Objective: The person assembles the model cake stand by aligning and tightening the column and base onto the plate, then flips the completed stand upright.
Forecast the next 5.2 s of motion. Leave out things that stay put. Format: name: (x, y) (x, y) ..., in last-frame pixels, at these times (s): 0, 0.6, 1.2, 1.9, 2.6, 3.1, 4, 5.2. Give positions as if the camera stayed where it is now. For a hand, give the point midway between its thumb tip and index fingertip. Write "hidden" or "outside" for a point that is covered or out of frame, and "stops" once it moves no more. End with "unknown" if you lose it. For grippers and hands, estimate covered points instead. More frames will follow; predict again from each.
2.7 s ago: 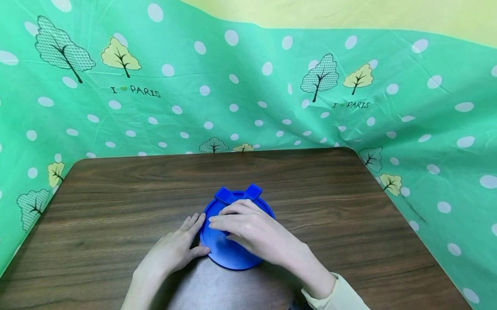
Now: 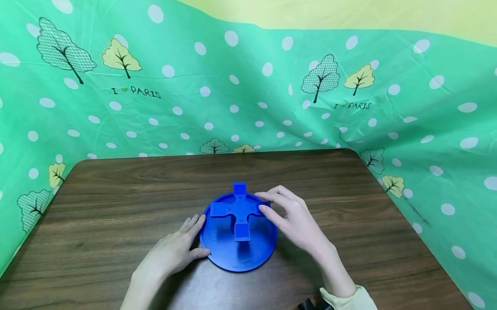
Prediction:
right hand: (264, 204) (266, 209) (261, 204) (262, 210) (261, 203) (256, 207) (261, 212) (260, 214)

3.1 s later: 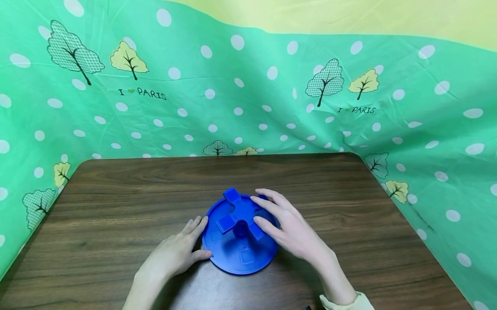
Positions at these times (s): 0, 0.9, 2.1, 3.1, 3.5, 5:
right hand: (260, 209) (265, 215) (263, 217) (264, 214) (264, 212) (253, 226)

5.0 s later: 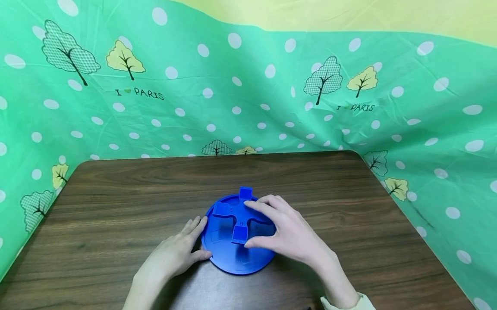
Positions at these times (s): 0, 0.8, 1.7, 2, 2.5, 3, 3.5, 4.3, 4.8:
right hand: (252, 225) (250, 225) (277, 201) (281, 199) (282, 199) (279, 208) (276, 215) stops

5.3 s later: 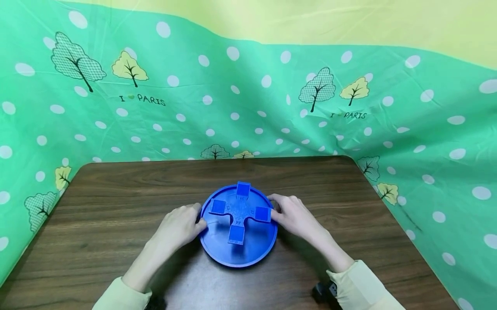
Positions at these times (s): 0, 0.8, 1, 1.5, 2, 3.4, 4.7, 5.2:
blue cross-shaped base: (241, 210) (244, 209) (245, 213) (249, 227) (244, 233) (241, 228) (242, 236) (243, 241)
blue round plate with column: (238, 226) (239, 212) (240, 207) (242, 194) (239, 186) (239, 193) (242, 203) (241, 205)
left hand: (205, 222) (204, 208) (204, 204) (209, 194) (206, 192) (207, 200) (211, 204) (210, 206)
right hand: (273, 206) (281, 194) (282, 192) (287, 186) (285, 186) (285, 195) (284, 198) (283, 202)

